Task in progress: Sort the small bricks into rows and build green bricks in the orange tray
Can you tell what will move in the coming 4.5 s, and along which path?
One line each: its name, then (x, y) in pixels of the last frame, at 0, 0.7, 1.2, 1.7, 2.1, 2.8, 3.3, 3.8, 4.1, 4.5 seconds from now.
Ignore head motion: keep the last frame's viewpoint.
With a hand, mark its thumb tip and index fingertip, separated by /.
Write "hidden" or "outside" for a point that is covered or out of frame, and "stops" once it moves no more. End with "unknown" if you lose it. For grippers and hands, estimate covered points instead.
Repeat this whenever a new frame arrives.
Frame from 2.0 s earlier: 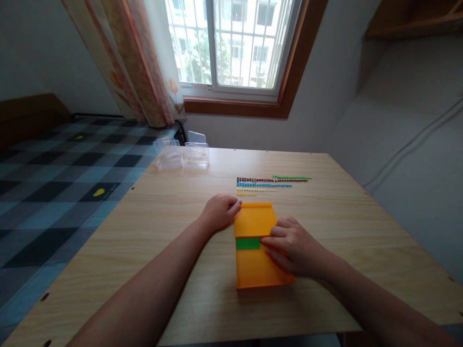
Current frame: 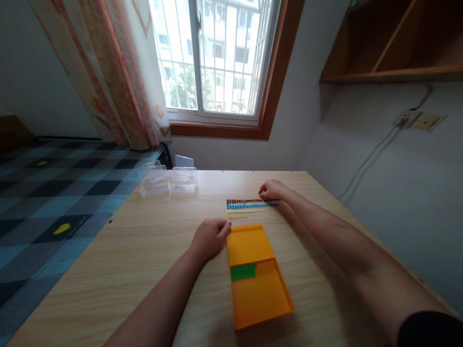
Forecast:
small green brick: (260, 195) (277, 233) (266, 288) (266, 287) (263, 271) (261, 273) (260, 271) stops
right hand: (262, 197)/(260, 196) (276, 232)/(273, 234) (269, 287)/(271, 296) (268, 285)/(269, 294) (266, 269)/(266, 275) (267, 273)/(264, 279) (266, 272)/(265, 278) (266, 271)/(267, 279) (271, 257)/(267, 261) (283, 219)/(277, 218)

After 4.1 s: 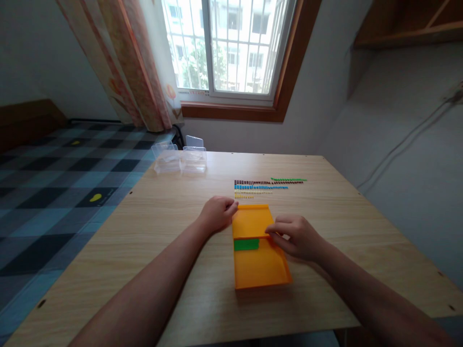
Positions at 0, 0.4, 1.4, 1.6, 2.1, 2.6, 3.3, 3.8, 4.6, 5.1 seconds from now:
small green brick: (272, 178) (272, 178) (272, 178) (272, 178) (272, 178) (268, 177) (267, 260) (267, 261) (262, 247) (262, 248)
left hand: (237, 204)/(227, 216) (235, 202)/(225, 212) (232, 196)/(222, 207) (232, 196)/(223, 208) (231, 197)/(222, 208) (232, 197)/(222, 209) (233, 198)/(223, 209) (235, 200)/(224, 211) (240, 207)/(232, 218) (241, 207)/(232, 219)
right hand: (272, 233)/(268, 237) (288, 200)/(282, 200) (306, 178)/(302, 176) (302, 172)/(299, 171) (269, 175)/(270, 173) (269, 177)/(269, 179) (268, 258)/(272, 265) (271, 262)/(270, 267) (266, 250)/(266, 254) (266, 251)/(269, 257)

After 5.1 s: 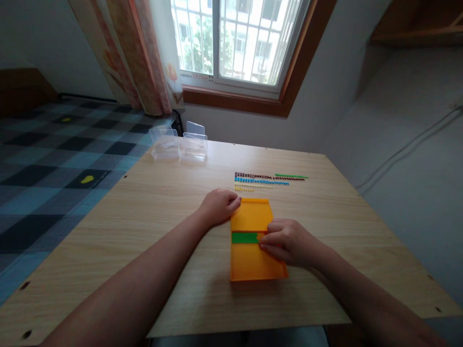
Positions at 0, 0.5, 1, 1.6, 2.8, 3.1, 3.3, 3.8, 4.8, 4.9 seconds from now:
small green brick: hidden hidden hidden hidden (301, 175) (301, 175) (301, 175) (301, 173) (309, 173) (310, 173)
left hand: (240, 199)/(231, 211) (240, 199)/(230, 211) (240, 199)/(230, 210) (239, 198)/(229, 209) (237, 194)/(224, 204) stops
right hand: (263, 246)/(266, 251) (263, 246)/(266, 252) (263, 246)/(266, 251) (262, 246)/(265, 251) (311, 178)/(306, 175) (308, 168)/(300, 172) (306, 166)/(298, 172) (310, 163)/(301, 171) (309, 174)/(308, 173) (309, 174)/(309, 174)

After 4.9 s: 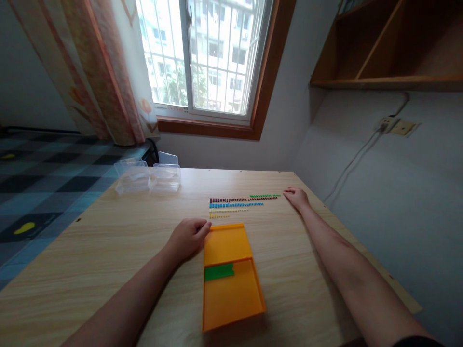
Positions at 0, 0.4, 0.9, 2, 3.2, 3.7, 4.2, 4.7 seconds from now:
small green brick: (284, 192) (280, 197) (239, 271) stops
left hand: (211, 224)/(199, 237) (213, 229)/(202, 242) (224, 247)/(214, 256) (226, 252)/(215, 259) stops
right hand: (284, 192)/(284, 192) (279, 201)/(279, 200) (244, 273)/(243, 280) (244, 273)/(241, 279) (240, 273)/(245, 281) stops

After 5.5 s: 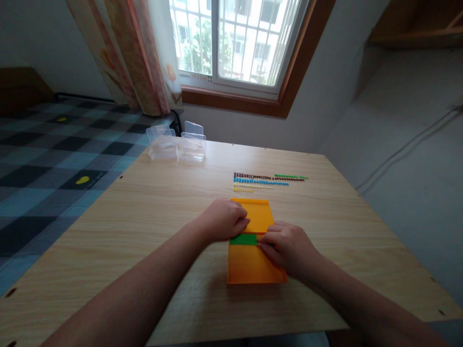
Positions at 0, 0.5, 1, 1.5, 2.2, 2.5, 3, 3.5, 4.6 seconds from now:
small green brick: hidden hidden hidden (274, 175) (274, 175) (274, 175) (274, 175) (271, 171) (266, 244)
left hand: (246, 221)/(235, 227) (246, 223)/(235, 228) (245, 223)/(235, 228) (244, 224)/(235, 229) (243, 225)/(234, 229) (243, 221)/(233, 227) (236, 198)/(222, 208) stops
right hand: (261, 243)/(265, 251) (261, 243)/(263, 250) (262, 243)/(265, 251) (263, 251)/(262, 257) (262, 250)/(263, 257) (274, 227)/(272, 230) (281, 171)/(279, 171) (273, 175)/(272, 174) (274, 246)/(269, 253)

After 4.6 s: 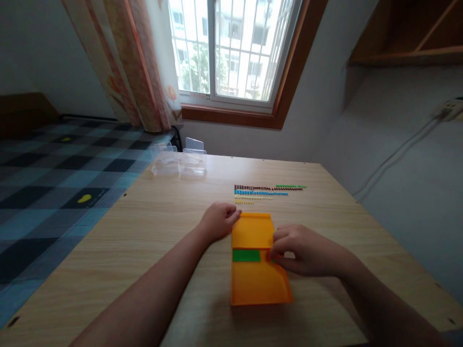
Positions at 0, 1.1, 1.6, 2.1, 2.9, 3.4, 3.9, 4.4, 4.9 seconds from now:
small green brick: (271, 256) (267, 256) (262, 251) stops
small green brick: (276, 186) (276, 186) (276, 186) (276, 186) (276, 186) (276, 186) (277, 184) (274, 185) (272, 261)
left hand: (240, 211)/(227, 222) (248, 223)/(236, 232) (249, 232)/(238, 238) (248, 233)/(238, 239) (248, 233)/(238, 239) (231, 200)/(219, 213) (233, 203)/(222, 215) (233, 203)/(222, 216) (247, 220)/(237, 231)
right hand: (279, 258)/(274, 265) (275, 257)/(272, 264) (271, 256)/(271, 262) (272, 255)/(275, 265) (275, 256)/(278, 262) (292, 191)/(287, 192) (275, 186)/(276, 185) (275, 184)/(274, 185) (278, 263)/(276, 271)

